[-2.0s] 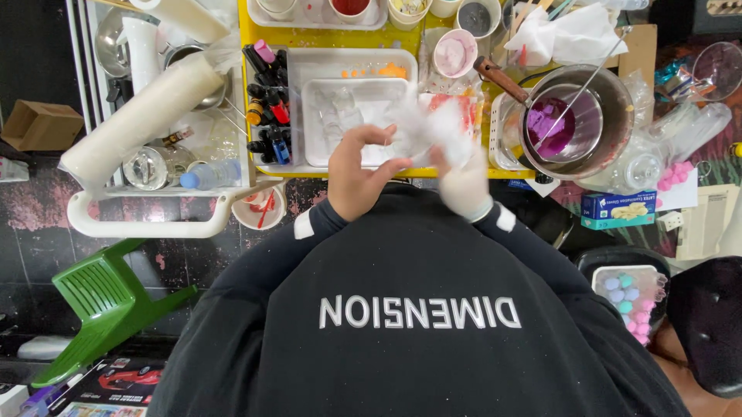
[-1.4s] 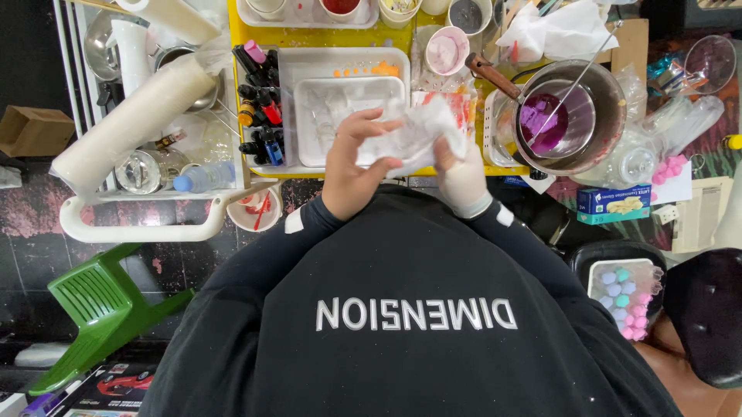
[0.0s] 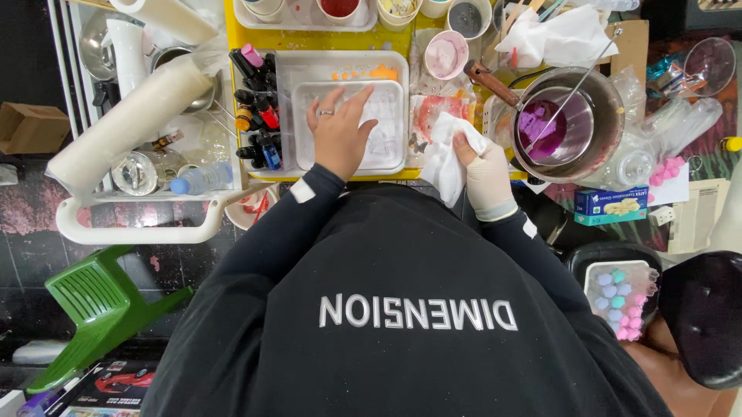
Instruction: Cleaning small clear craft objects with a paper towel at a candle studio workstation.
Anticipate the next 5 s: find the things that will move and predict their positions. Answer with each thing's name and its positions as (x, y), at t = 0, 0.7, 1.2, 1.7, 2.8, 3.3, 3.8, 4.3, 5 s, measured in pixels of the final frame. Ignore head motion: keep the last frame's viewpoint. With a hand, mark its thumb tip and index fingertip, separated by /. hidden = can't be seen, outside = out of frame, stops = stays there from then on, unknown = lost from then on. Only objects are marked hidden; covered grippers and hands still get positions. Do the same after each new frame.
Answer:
white paper towel: (446, 155) (443, 159) (423, 142) (409, 150) (427, 154) (400, 146) (410, 132) (410, 185) (405, 184)
small clear craft piece: hidden (336, 120) (362, 142) (392, 150) (398, 147) (385, 151) (395, 145) stops
left hand: (374, 122)/(369, 87) (357, 137)/(346, 131) (366, 149)/(370, 150) (390, 165)/(398, 161) (386, 135)/(400, 134) (371, 130)/(391, 138) (390, 131)/(396, 134) (400, 136)/(398, 126) (392, 137)/(395, 133)
right hand: (459, 136)/(448, 134) (456, 141)/(443, 139) (438, 129)/(425, 125) (414, 146)/(406, 131) (429, 156)/(439, 138) (399, 167)/(393, 147) (403, 164)/(398, 140) (411, 162)/(404, 154) (409, 168)/(401, 158)

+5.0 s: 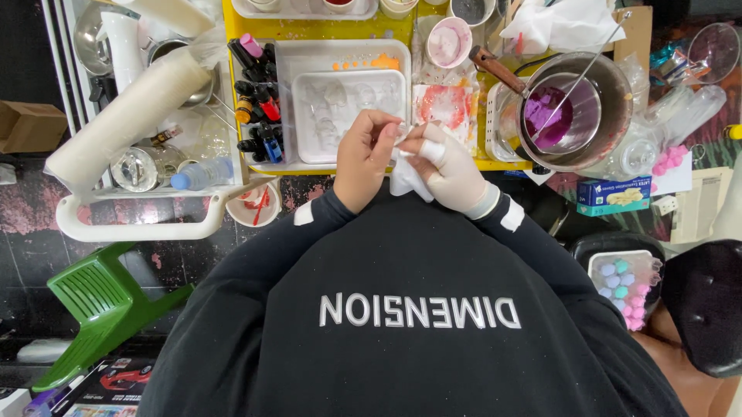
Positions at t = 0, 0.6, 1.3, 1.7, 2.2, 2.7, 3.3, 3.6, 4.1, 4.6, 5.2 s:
white paper towel: (407, 176) (400, 154) (420, 164) (440, 158) (445, 160) (441, 160) (434, 150) (399, 141) (419, 147) (436, 119) (421, 170)
small clear craft piece: (400, 137) (394, 143) (392, 164) (346, 130) (341, 111) hidden hidden hidden (353, 118) stops
small clear craft piece: (326, 129) (326, 129) (326, 129) (328, 126) (331, 122) (333, 119) (347, 120) (375, 123) (401, 149) (400, 139) (406, 141)
left hand: (394, 128)/(396, 124) (387, 134)/(394, 131) (398, 176)/(400, 162) (361, 133)/(350, 123) (344, 117)/(342, 112) (349, 134)/(350, 122) (353, 136)/(345, 109) (382, 132)/(377, 106) (402, 176)/(401, 124) (404, 161)/(396, 120) (403, 160)/(408, 126)
right hand: (412, 160)/(403, 150) (391, 162)/(393, 157) (407, 173)/(417, 159) (423, 152)/(439, 143) (432, 151)/(443, 146) (433, 142)/(441, 139) (444, 129)/(435, 127) (415, 130)/(397, 118) (422, 137)/(411, 123) (445, 105)/(437, 99) (424, 151)/(409, 152)

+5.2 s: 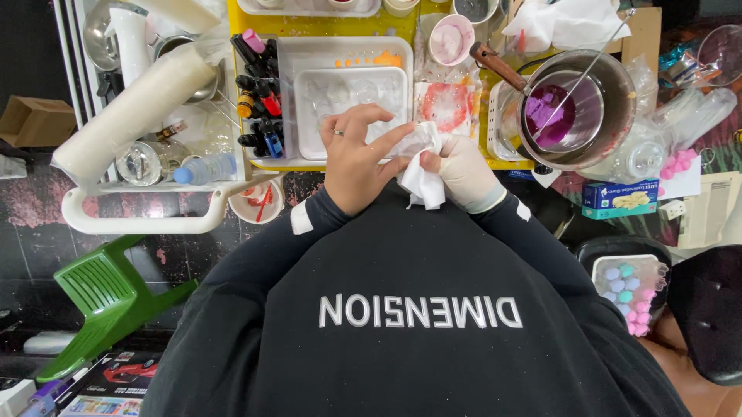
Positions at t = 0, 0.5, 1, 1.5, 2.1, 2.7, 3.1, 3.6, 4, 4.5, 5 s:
white paper towel: (423, 171) (423, 153) (417, 145) (425, 164) (424, 133) (426, 157) (432, 167) (434, 161) (437, 161) (435, 157) (435, 141)
small clear craft piece: (407, 144) (396, 149) (398, 145) (410, 149) (401, 140) (410, 153) (416, 155) (421, 151) (423, 154) (420, 152) (416, 150)
left hand: (405, 162)/(410, 128) (401, 163)/(390, 132) (410, 161)/(406, 126) (411, 163)/(418, 134) (395, 148)/(405, 126) (413, 176)/(415, 135) (417, 176)/(419, 137) (425, 171)/(431, 131) (427, 175)/(427, 134) (425, 171)/(429, 133) (412, 162)/(420, 136)
right hand: (426, 153)/(412, 154) (440, 154)/(438, 147) (409, 162)/(418, 155) (411, 182)/(420, 160) (434, 162)/(426, 138) (421, 164)/(423, 146) (434, 142)/(420, 138) (436, 158)/(430, 147) (436, 161)/(433, 156) (433, 167)/(431, 159) (448, 160)/(437, 148)

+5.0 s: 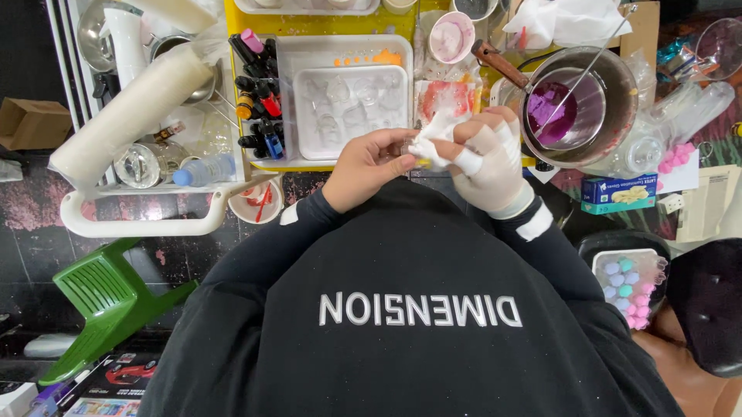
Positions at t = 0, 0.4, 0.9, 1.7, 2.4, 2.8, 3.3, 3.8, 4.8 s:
white paper towel: (434, 139) (420, 154) (426, 161) (441, 151) (431, 149) (400, 151) (413, 154) (407, 144) (415, 172)
small clear craft piece: (414, 148) (414, 152) (375, 154) (329, 137) hidden hidden hidden hidden hidden
small clear craft piece: (327, 125) (327, 125) (327, 125) (319, 119) (313, 115) (376, 143) (397, 152) (378, 139) (398, 157)
left hand: (410, 160)/(418, 134) (419, 169)/(416, 135) (386, 171)/(378, 144) (341, 148)/(344, 144) (325, 138)/(328, 126) (374, 161)/(381, 156) (400, 161)/(396, 149) (392, 157)/(376, 107) (398, 165)/(394, 145)
right hand: (447, 158)/(435, 146) (431, 158)/(424, 146) (429, 164)/(428, 151) (442, 150)/(439, 143) (432, 142)/(426, 134) (410, 139)/(391, 130) (412, 146)/(403, 136) (410, 153)/(409, 145) (401, 173)/(396, 166)

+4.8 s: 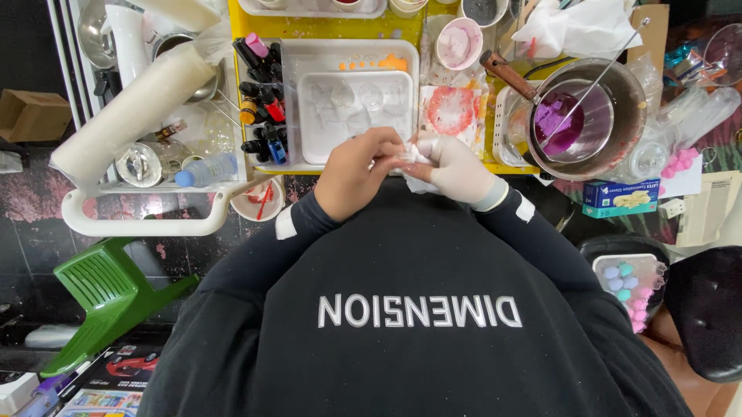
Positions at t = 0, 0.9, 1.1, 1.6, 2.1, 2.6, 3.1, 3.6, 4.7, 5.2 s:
white paper towel: (416, 169) (420, 136) (410, 140) (405, 155) (406, 164) (421, 156) (429, 156) (439, 146) (424, 151) (411, 133)
small clear craft piece: (401, 154) (389, 144) (388, 142) (390, 149) (369, 156) (322, 132) hidden hidden (332, 139) (332, 139)
small clear craft piece: (342, 94) (342, 94) (342, 94) (342, 94) (342, 94) (342, 94) (342, 94) (333, 88) (404, 138) (392, 136)
left hand: (400, 161)/(396, 141) (380, 140)/(395, 138) (384, 142)/(397, 139) (398, 156)/(395, 143) (370, 158)/(366, 144) (338, 138)/(327, 128) (323, 116)/(322, 79) (325, 107)/(326, 82) (412, 159)/(397, 122) (392, 152)/(388, 118)
right hand: (402, 170)/(397, 163) (423, 155)/(418, 147) (402, 162)/(399, 152) (405, 158)/(406, 150) (398, 163)/(395, 151) (410, 148)/(413, 136) (419, 148)/(423, 137) (444, 123)/(439, 115) (430, 128)/(414, 129) (418, 161)/(413, 140)

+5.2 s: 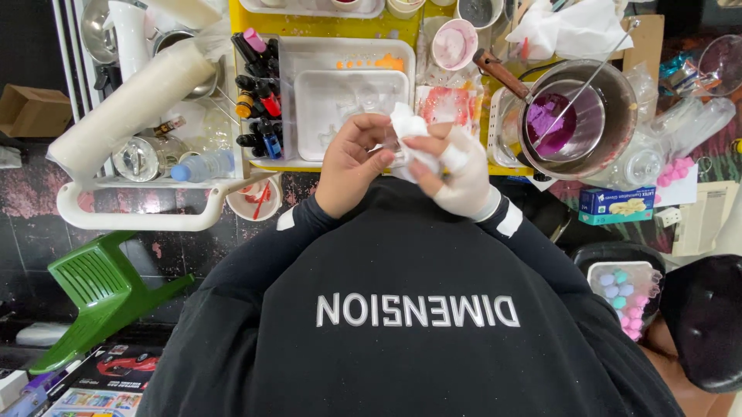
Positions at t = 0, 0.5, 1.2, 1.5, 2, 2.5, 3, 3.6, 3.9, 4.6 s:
white paper towel: (410, 137) (411, 136) (420, 178) (428, 181) (421, 167) (403, 153) (435, 158) (438, 157) (440, 151) (405, 146)
small clear craft piece: (391, 139) (394, 141) (399, 158) (402, 162) (396, 146) (398, 149) (348, 116) (316, 90) hidden hidden
small clear craft piece: hidden hidden hidden hidden hidden hidden hidden hidden (325, 98) (391, 147)
left hand: (391, 155)/(387, 122) (396, 154)/(390, 125) (398, 172)/(398, 142) (400, 173)/(404, 150) (393, 158)/(398, 135) (394, 152)/(404, 125) (352, 133)/(346, 96) (333, 105)/(329, 96) (334, 102)/(324, 101) (406, 163)/(401, 127)
right hand: (417, 165)/(412, 143) (423, 158)/(440, 150) (420, 166)/(429, 143) (423, 167)/(418, 139) (421, 158)/(430, 139) (422, 168)/(418, 165) (456, 153)/(452, 143) (456, 157)/(453, 148) (457, 155)/(456, 145) (419, 149)/(431, 143)

